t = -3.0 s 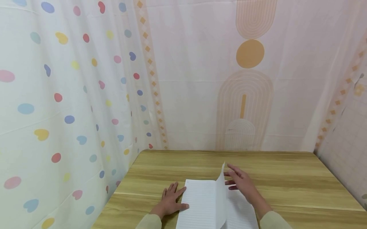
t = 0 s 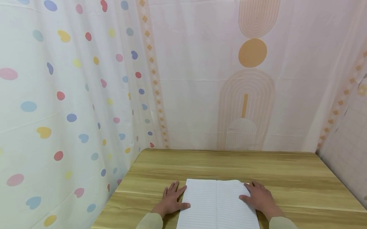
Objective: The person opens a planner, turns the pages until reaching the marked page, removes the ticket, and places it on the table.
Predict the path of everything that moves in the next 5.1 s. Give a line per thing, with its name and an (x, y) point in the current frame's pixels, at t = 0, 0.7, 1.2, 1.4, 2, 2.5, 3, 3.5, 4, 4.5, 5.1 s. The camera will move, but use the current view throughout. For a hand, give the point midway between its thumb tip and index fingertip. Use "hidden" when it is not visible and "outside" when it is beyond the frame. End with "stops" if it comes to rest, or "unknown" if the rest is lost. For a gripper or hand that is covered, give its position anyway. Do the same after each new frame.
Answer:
right hand: (232, 189) (227, 170) (205, 180) (199, 203) (208, 201) (231, 190) unknown

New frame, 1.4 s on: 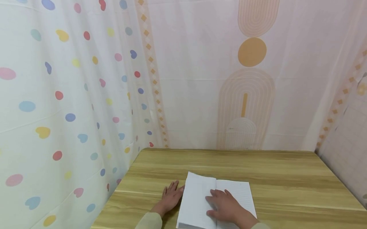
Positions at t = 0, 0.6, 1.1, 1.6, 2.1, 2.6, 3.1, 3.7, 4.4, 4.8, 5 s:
right hand: (198, 202) (207, 201) (231, 189) unknown

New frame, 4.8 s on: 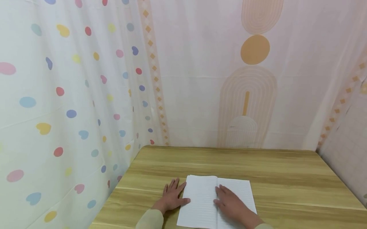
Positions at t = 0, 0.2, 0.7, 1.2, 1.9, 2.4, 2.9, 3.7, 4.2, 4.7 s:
right hand: (207, 194) (222, 190) (235, 186) (234, 187) (230, 183) (222, 165) (192, 191) (210, 191) (226, 187) (226, 188)

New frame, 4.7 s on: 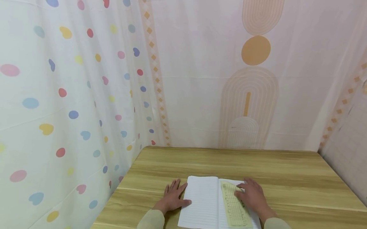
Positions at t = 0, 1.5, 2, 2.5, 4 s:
pale yellow paper ticket: (235, 205) (273, 200) (275, 192) stops
right hand: (227, 188) (269, 179) (238, 186) (237, 195) unknown

